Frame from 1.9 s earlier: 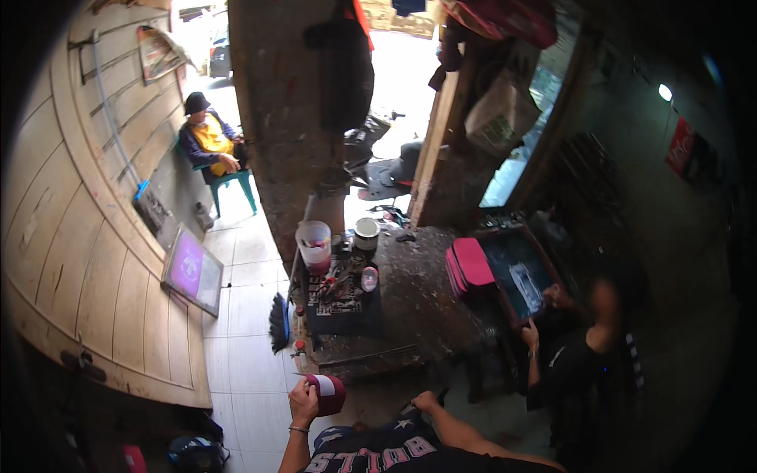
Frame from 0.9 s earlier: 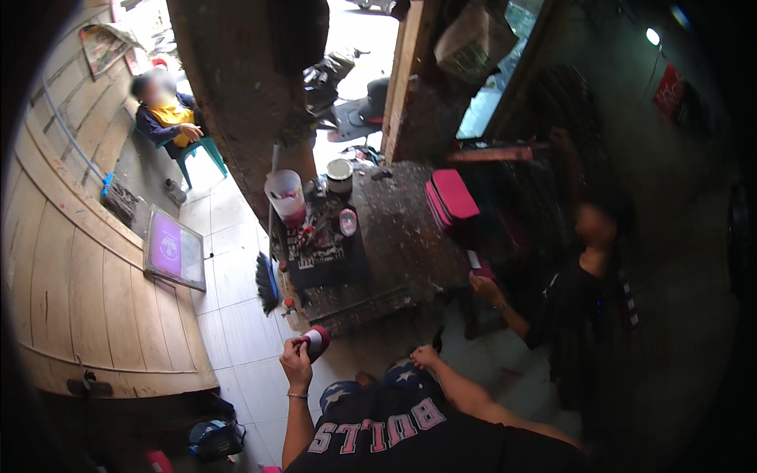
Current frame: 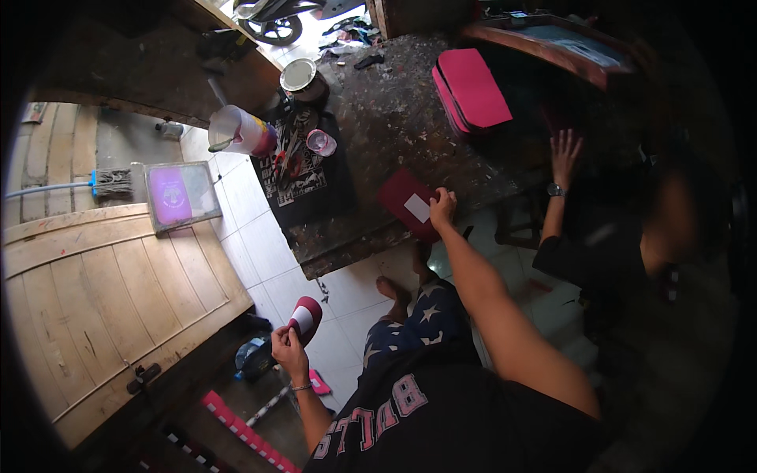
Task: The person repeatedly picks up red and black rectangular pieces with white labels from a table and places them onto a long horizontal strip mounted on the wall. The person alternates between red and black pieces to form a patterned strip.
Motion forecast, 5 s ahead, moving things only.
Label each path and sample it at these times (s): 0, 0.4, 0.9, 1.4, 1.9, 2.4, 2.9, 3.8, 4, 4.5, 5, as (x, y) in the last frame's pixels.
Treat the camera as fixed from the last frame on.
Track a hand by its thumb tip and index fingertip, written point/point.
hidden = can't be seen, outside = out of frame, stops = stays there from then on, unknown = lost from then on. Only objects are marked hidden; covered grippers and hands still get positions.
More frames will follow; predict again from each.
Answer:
maroon fabric piece with white label: (304, 319) (317, 330) (387, 293) (545, 367) (606, 382) (637, 339) (647, 326) (669, 345) (668, 347) (678, 342) (662, 328)
maroon fabric piece with white label: (413, 206) (430, 204) (538, 361) (555, 429) (570, 422) (635, 377) (677, 320) (667, 314) stops
left hand: (290, 329)/(288, 329) (299, 338)/(297, 339) (364, 297)/(361, 295) (532, 355)/(533, 351) (598, 371)/(599, 367) (629, 330)/(628, 326) (642, 322)/(641, 319) (661, 337)/(662, 333) (660, 340)/(662, 336) (618, 328)/(616, 325) (565, 342)/(561, 341)
right hand: (432, 200)/(437, 195) (433, 203)/(434, 199) (497, 293)/(498, 289) (545, 393)/(549, 390) (558, 410)/(561, 408) (625, 374)/(624, 373) (667, 322)/(672, 319) (665, 348)/(670, 332) (662, 349)/(666, 340) (668, 345)/(672, 342) (654, 331)/(661, 326)

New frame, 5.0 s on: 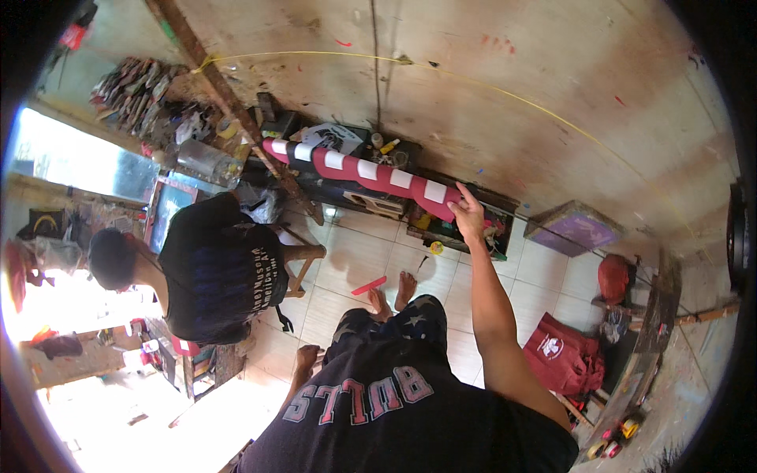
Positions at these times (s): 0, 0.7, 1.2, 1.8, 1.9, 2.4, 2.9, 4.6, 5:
maroon fabric piece with white label: hidden hidden (192, 317) (192, 317) (192, 317) (193, 319) (177, 387) (181, 376) (227, 386)
maroon fabric piece with white label: (185, 342) (185, 342) (185, 342) (185, 342) (185, 342) (185, 342) (185, 342) (230, 384) (308, 417)
left hand: (317, 346)/(320, 347) (280, 383)/(289, 381) (225, 408)/(244, 412) (219, 428)/(221, 426) (231, 434)/(234, 432) (245, 437)/(250, 438) (186, 386)/(189, 383) (176, 372)/(175, 367) (229, 381)/(230, 375)
right hand: (449, 206)/(458, 185) (315, 342)/(313, 333) (232, 459)/(233, 457) (212, 347)/(215, 341) (218, 333)/(223, 331) (211, 321)/(213, 319) (185, 392)/(187, 389) (244, 383)/(246, 379) (326, 419)/(332, 415)

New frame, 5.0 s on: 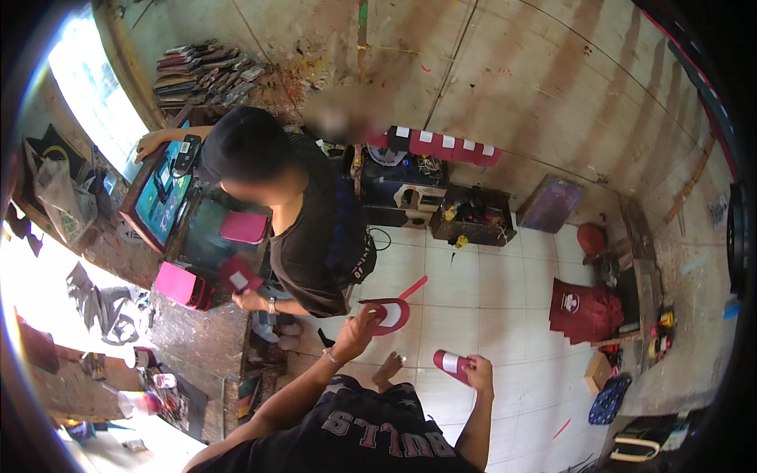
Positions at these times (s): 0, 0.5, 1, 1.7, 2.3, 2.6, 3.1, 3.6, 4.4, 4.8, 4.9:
maroon fabric piece with white label: (387, 315) (447, 247) (449, 194) (470, 205) (493, 193) (504, 210) (529, 150) (521, 163) stops
maroon fabric piece with white label: (452, 364) (504, 316) (524, 184) (500, 166) (504, 159) stops
left hand: (376, 321)/(376, 312) (431, 251)/(431, 249) (437, 194)/(436, 193) (464, 203)/(461, 204) (476, 201)/(474, 202) (482, 215)/(479, 214) (451, 311)/(449, 315) (484, 303)/(480, 307) (456, 392)/(456, 391) (420, 425)/(421, 423) (417, 427)/(418, 424)
right hand: (465, 366)/(468, 357) (515, 316)/(515, 314) (536, 189)/(535, 189) (509, 165)/(508, 158) (504, 192)/(497, 181) (511, 211)/(505, 209) (533, 161)/(532, 153) (526, 170)/(525, 160) (459, 280)/(460, 282) (410, 323)/(410, 323) (395, 332)/(395, 333)

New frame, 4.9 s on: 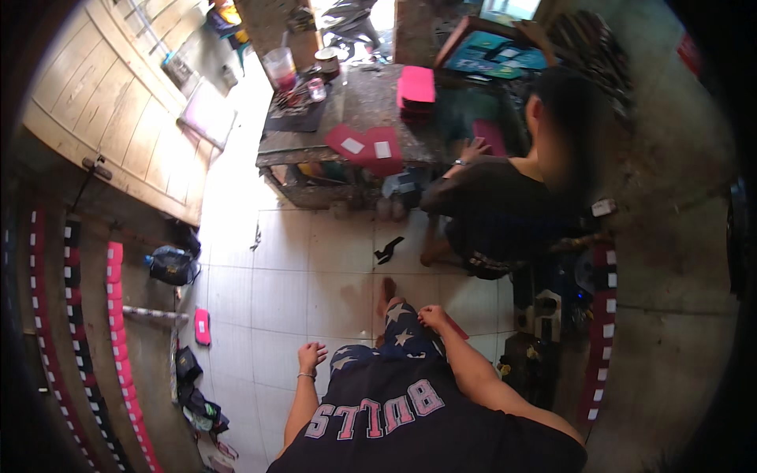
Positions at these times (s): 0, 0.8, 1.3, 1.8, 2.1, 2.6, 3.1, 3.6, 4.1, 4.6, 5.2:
maroon fabric piece with white label: (382, 150) (387, 163) (303, 189) (264, 181) (246, 186) (265, 171) (325, 157) (398, 264) (484, 338) (540, 346) (527, 357)
maroon fabric piece with white label: (350, 144) (350, 144) (350, 144) (351, 145) (350, 150) (350, 147) (378, 226) (351, 375) (397, 437) (498, 446) (592, 431)
left hand: (315, 344)/(318, 345) (264, 296)/(267, 301) (286, 173)/(299, 178) (249, 170)/(258, 172) (234, 180)/(241, 180) (256, 157)/(262, 158) (320, 138)/(326, 131) (398, 254)/(403, 253) (491, 328)/(495, 326) (552, 341)/(552, 339) (551, 364)/(551, 361)
right hand: (420, 312)/(419, 313) (391, 181)/(392, 183) (301, 177)/(301, 180) (357, 166)/(361, 163) (365, 151)/(368, 147) (362, 152)/(366, 150) (383, 248)/(390, 250) (349, 389)/(354, 393) (397, 447)/(400, 447) (496, 457)/(494, 456) (583, 442)/(589, 441)

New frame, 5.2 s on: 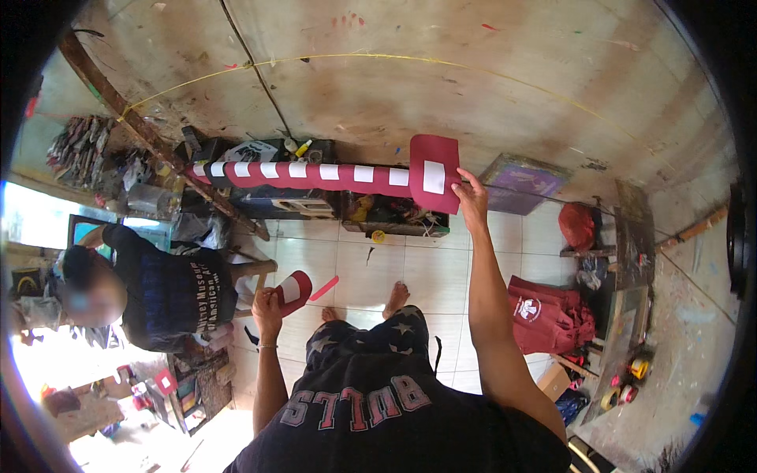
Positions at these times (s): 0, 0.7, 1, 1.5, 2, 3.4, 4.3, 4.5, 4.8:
maroon fabric piece with white label: (292, 291) (322, 293) (358, 277) (437, 245) (469, 191) hidden hidden hidden hidden
maroon fabric piece with white label: hidden hidden hidden hidden hidden (160, 355) (160, 355) (169, 391) (188, 435)
left hand: (274, 294)/(272, 292) (304, 300)/(303, 296) (337, 282)/(336, 272) (347, 289)/(345, 282) (343, 347)/(343, 348) (343, 444)/(345, 440) (275, 471)/(281, 470) (225, 450)/(230, 447) (196, 437)/(196, 431)
right hand: (454, 187)/(457, 173) (443, 214)/(456, 198) (377, 278)/(378, 247) (455, 249)/(456, 243) (478, 195)/(480, 177) (269, 368)/(273, 367) (185, 365)/(184, 366) (182, 397)/(183, 399) (195, 437)/(198, 436)

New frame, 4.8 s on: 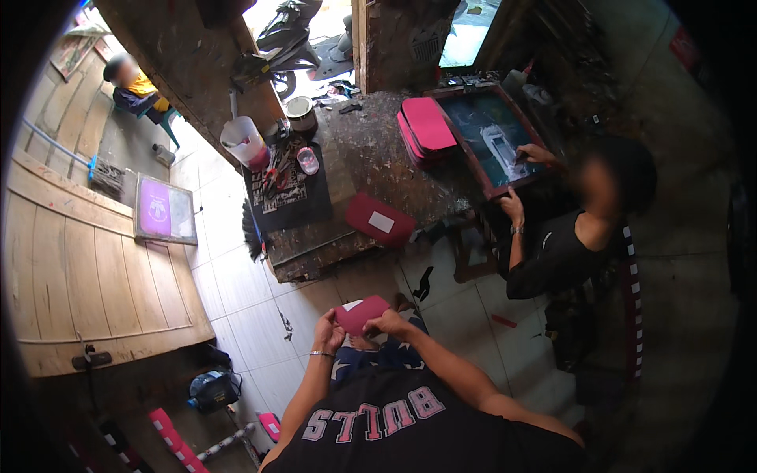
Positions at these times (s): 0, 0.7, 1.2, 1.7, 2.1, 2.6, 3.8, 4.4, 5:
maroon fabric piece with white label: (362, 313) (310, 309) (321, 292) (432, 292) (518, 356) (583, 377) (603, 376) (617, 391) (626, 411)
maroon fabric piece with white label: (380, 220) (374, 222) (388, 228) (493, 331) (517, 423) (528, 448) (635, 385) stops
left hand: (332, 309)/(344, 306) (286, 327)/(292, 324) (296, 296)/(289, 291) (416, 283)/(424, 268) (516, 344)/(520, 340) (577, 369)/(580, 365) (607, 372)/(606, 370) (615, 388)/(613, 385) (607, 396)/(606, 394)
right hand: (365, 324)/(364, 324) (387, 216)/(389, 212) (393, 231)/(396, 228) (494, 343)/(498, 338) (519, 424)/(524, 421) (525, 451)/(528, 448) (631, 390)/(634, 387) (623, 398)/(624, 394) (623, 411)/(623, 409)

